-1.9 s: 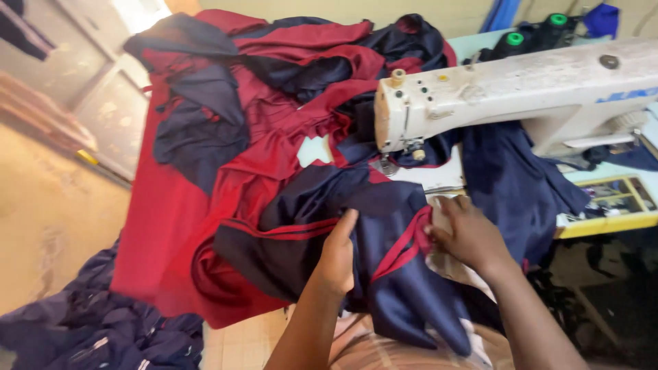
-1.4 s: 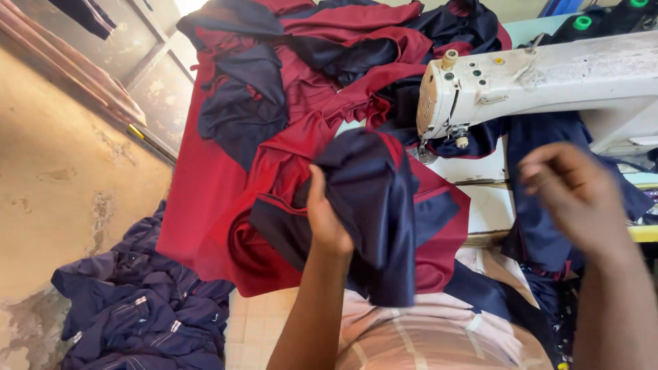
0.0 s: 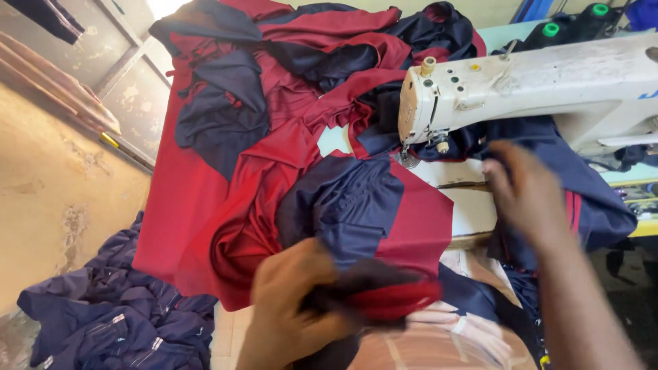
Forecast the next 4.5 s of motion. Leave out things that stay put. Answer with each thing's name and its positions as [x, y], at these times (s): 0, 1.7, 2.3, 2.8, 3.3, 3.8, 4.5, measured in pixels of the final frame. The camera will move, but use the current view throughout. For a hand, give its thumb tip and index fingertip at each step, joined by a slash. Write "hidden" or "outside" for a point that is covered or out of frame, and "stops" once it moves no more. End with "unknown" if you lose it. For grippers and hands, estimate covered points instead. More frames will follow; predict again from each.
red and navy garment: [262, 159] [268, 151] [272, 148] [264, 152] [266, 162] [270, 159] [268, 152]
navy fabric panel with red edging: [344, 242] [335, 209] [332, 210] [343, 201] [335, 194] [354, 223] [347, 208]
left hand: [362, 298]/[336, 280] [416, 169]/[414, 150] [416, 181]/[417, 157] [363, 283]/[369, 260] [301, 230]/[305, 213] [411, 315]/[410, 318] [421, 238]/[413, 200]

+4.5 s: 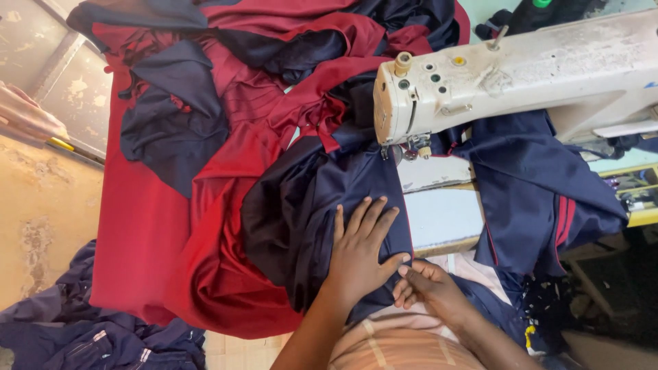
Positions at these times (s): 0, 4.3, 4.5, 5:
red and navy garment: [226, 170] [197, 136] [189, 140] [229, 199]
navy fabric panel with red edging: [324, 221] [339, 73] stops
left hand: [406, 254]/[395, 211] [223, 177]/[225, 186] [202, 173]/[209, 188] [291, 177]/[311, 181]

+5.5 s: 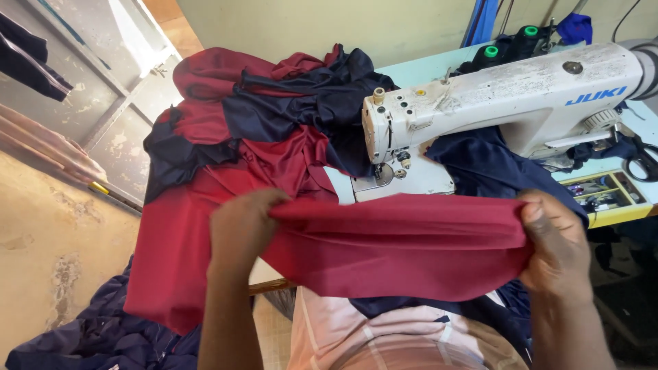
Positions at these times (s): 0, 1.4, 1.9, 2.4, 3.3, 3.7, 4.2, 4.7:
navy satin fabric panel: hidden hidden hidden hidden hidden hidden [487, 189] [606, 359]
long navy fabric strip: [452, 311] [452, 311] [452, 311] [452, 311] [436, 314] [435, 313] [436, 321] [450, 305]
left hand: [273, 210]/[287, 198] [390, 202]/[387, 181] [428, 182]/[432, 173] [454, 157]/[449, 154] [334, 331]/[335, 323] [416, 285]/[418, 287] [451, 291]/[452, 263] [412, 305]/[416, 307]
right hand: [532, 203]/[516, 218] [428, 306]/[441, 306] unknown

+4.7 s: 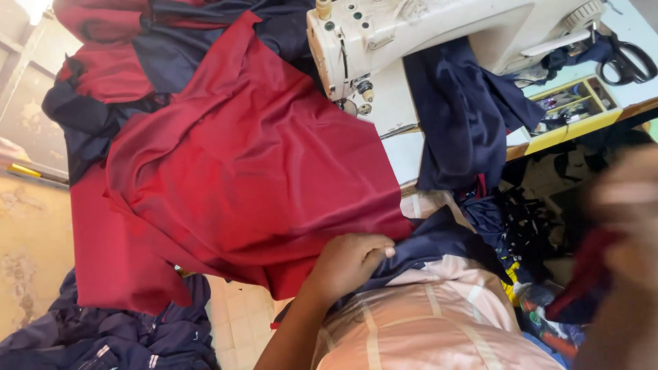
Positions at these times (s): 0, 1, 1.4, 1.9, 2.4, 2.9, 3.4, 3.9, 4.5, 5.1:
navy satin fabric panel: [586, 283] [404, 188] [404, 194] [258, 235] [354, 272] [289, 269] [301, 210] [287, 178] [291, 174] [284, 174]
navy fabric piece with red trim: hidden hidden hidden [506, 228] [420, 215] stops
left hand: [388, 251]/[392, 252] [241, 211]/[248, 207] [350, 229]/[347, 248] [197, 232]/[189, 217] [334, 282]/[320, 284] [206, 244]/[203, 216] [377, 151]/[363, 142] [299, 107]/[272, 92] [270, 90]/[269, 90] [275, 97]/[269, 90]
right hand: [603, 236]/[592, 191] [522, 175]/[528, 179] [508, 178]/[516, 186] [543, 167]/[527, 168] [356, 277]/[333, 229] [359, 280]/[362, 276] [366, 261]/[370, 258] [369, 219]/[371, 228] [386, 206]/[387, 206] [385, 195]/[376, 185]

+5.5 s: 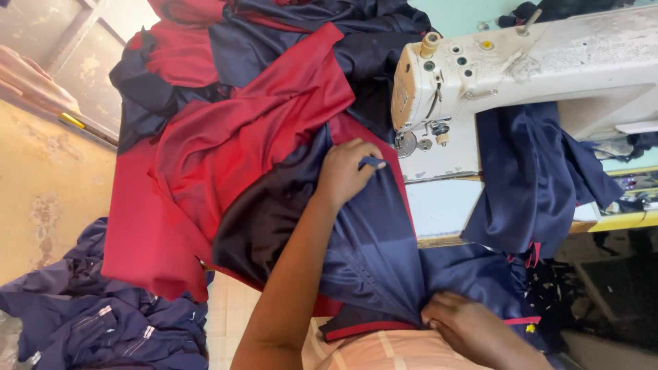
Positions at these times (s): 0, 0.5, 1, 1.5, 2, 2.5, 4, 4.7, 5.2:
red and navy garment: [231, 144] [238, 148] [237, 140] [238, 129] [237, 128] [232, 134] [238, 133] [237, 140] [243, 163]
navy satin fabric panel: [339, 231] [329, 234] [326, 216] [325, 208] [326, 199] [326, 184] [315, 159] [295, 173] [317, 198]
navy fabric piece with red trim: [468, 280] [468, 280] [468, 280] [468, 280] [468, 280] [468, 280] [468, 280] [468, 280] [440, 297]
left hand: [380, 162]/[379, 160] [404, 156]/[390, 145] [426, 181]/[406, 149] [423, 156]/[413, 133] [416, 227]/[415, 197] [406, 174]/[395, 144] [407, 172]/[387, 127] [376, 159]/[344, 135] [352, 188]/[354, 177]
right hand: [432, 325]/[429, 328] [434, 320]/[433, 326] [577, 164]/[587, 147] [599, 161]/[593, 143] [474, 215]/[466, 203] [418, 212]/[407, 198] [601, 157]/[614, 127] [338, 255]/[340, 248] [514, 301]/[507, 293]

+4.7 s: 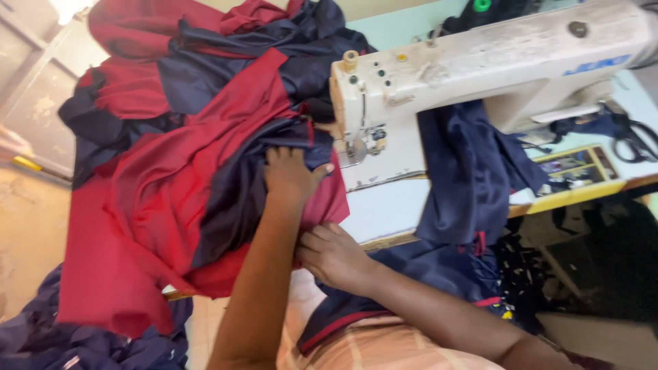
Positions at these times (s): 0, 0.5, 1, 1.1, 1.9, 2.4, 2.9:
red and navy garment: [185, 164] [188, 184] [163, 193] stops
navy satin fabric panel: [252, 190] [266, 210] [267, 228] stops
navy fabric piece with red trim: [422, 277] [403, 292] [357, 316] [362, 309] [372, 291] [384, 303] [326, 360]
left hand: [331, 169]/[299, 149] [303, 197]/[303, 187] [348, 361]/[356, 289] [345, 330]/[339, 321] [354, 275]/[377, 283] [376, 272]/[371, 275] [235, 332]/[263, 309]
right hand: [298, 263]/[301, 256] [469, 285]/[462, 279] [370, 297]/[360, 298] [376, 282]/[382, 302] [374, 286]/[381, 286] [378, 290]/[389, 278] outside

